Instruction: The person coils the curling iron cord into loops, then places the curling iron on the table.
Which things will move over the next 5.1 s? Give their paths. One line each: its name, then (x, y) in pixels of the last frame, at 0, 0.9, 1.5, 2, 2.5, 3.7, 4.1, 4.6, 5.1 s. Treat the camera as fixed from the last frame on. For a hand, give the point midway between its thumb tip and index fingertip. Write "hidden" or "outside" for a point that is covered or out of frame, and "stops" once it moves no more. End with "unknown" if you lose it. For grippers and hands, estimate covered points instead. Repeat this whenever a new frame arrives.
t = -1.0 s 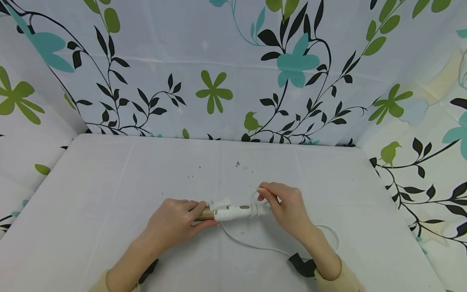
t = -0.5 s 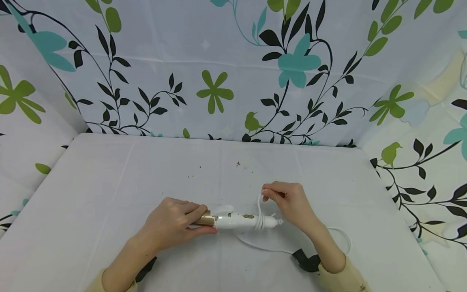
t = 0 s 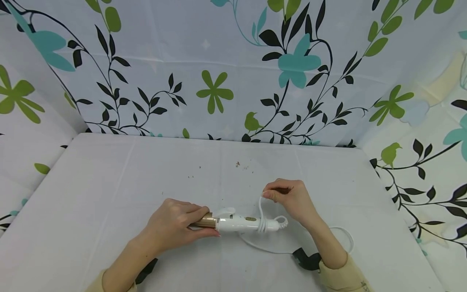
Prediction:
white and gold curling iron with cord: (235, 224) (231, 204) (229, 201) (232, 205) (224, 192) (209, 181) (209, 182) (212, 184) (218, 193)
left hand: (210, 227) (207, 214) (204, 213) (206, 214) (202, 205) (190, 194) (189, 194) (188, 204) (193, 209)
right hand: (259, 194) (255, 190) (257, 195) (256, 196) (249, 198) (244, 206) (244, 205) (248, 201) (250, 195)

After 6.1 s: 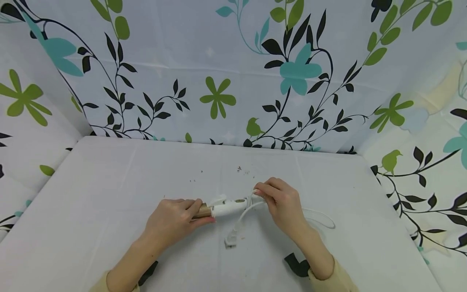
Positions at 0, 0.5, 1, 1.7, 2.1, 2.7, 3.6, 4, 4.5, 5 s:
white and gold curling iron with cord: (227, 208) (228, 208) (227, 209) (229, 217) (234, 225) (236, 216) (226, 196) (220, 189) (211, 182) (204, 176)
left hand: (202, 214) (203, 213) (201, 213) (203, 221) (207, 226) (210, 221) (205, 207) (201, 203) (191, 196) (187, 191)
right hand: (250, 191) (253, 189) (254, 190) (253, 196) (250, 201) (246, 200) (247, 200) (246, 202) (247, 199) (243, 207)

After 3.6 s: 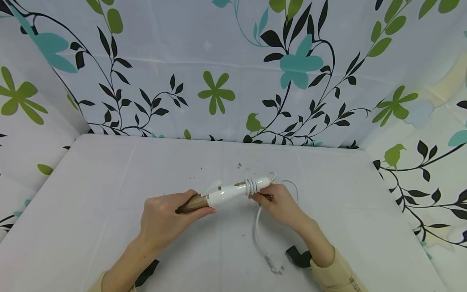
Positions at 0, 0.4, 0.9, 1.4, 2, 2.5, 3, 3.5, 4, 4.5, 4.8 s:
white and gold curling iron with cord: (225, 194) (220, 187) (210, 180) (203, 174) (206, 178) (205, 178) (202, 175) (210, 185) (220, 200) (223, 208) (229, 216)
left hand: (204, 206) (200, 201) (190, 195) (185, 190) (185, 199) (185, 196) (180, 198) (184, 204) (191, 215) (196, 218) (201, 222)
right hand: (247, 197) (246, 199) (247, 197) (243, 205) (239, 209) (249, 200) (248, 200) (251, 196) (250, 196) (252, 194) (253, 193)

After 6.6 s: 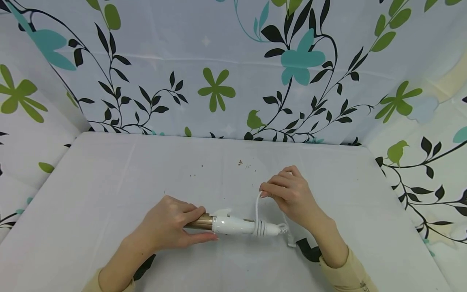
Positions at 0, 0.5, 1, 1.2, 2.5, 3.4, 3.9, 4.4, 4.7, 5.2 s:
white and gold curling iron with cord: (233, 225) (230, 226) (234, 232) (233, 225) (235, 212) (228, 192) (230, 197) (220, 180) (215, 175) (212, 172)
left hand: (204, 230) (202, 228) (207, 231) (205, 230) (206, 220) (202, 204) (206, 208) (199, 196) (194, 192) (191, 190)
right hand: (256, 193) (257, 195) (251, 200) (253, 197) (260, 186) (264, 183) (258, 193) (253, 192) (252, 194) (246, 200)

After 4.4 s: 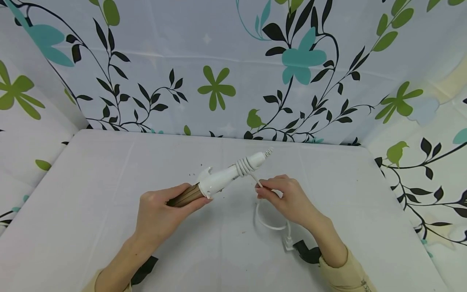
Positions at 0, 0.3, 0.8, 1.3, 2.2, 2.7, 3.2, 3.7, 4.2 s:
white and gold curling iron with cord: (220, 179) (214, 175) (211, 172) (208, 172) (198, 165) (195, 165) (197, 169) (191, 164) (197, 175)
left hand: (199, 196) (193, 192) (190, 189) (188, 188) (175, 189) (170, 191) (173, 193) (166, 189) (173, 198)
right hand: (253, 192) (252, 193) (245, 200) (242, 204) (247, 201) (242, 205) (238, 210) (245, 210) (255, 193)

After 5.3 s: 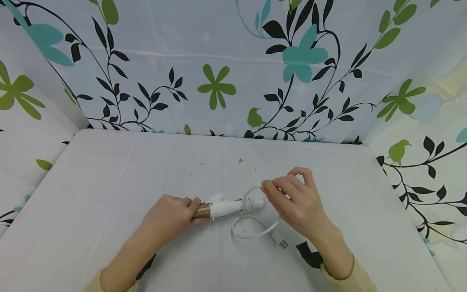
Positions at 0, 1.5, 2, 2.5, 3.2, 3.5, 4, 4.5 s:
white and gold curling iron with cord: (224, 208) (225, 221) (233, 232) (234, 223) (236, 214) (231, 200) (222, 184) (222, 183)
left hand: (197, 214) (195, 217) (203, 225) (203, 221) (205, 216) (202, 208) (198, 201) (197, 201)
right hand: (261, 185) (267, 180) (258, 187) (259, 189) (253, 195) (254, 202) (245, 205) (238, 213)

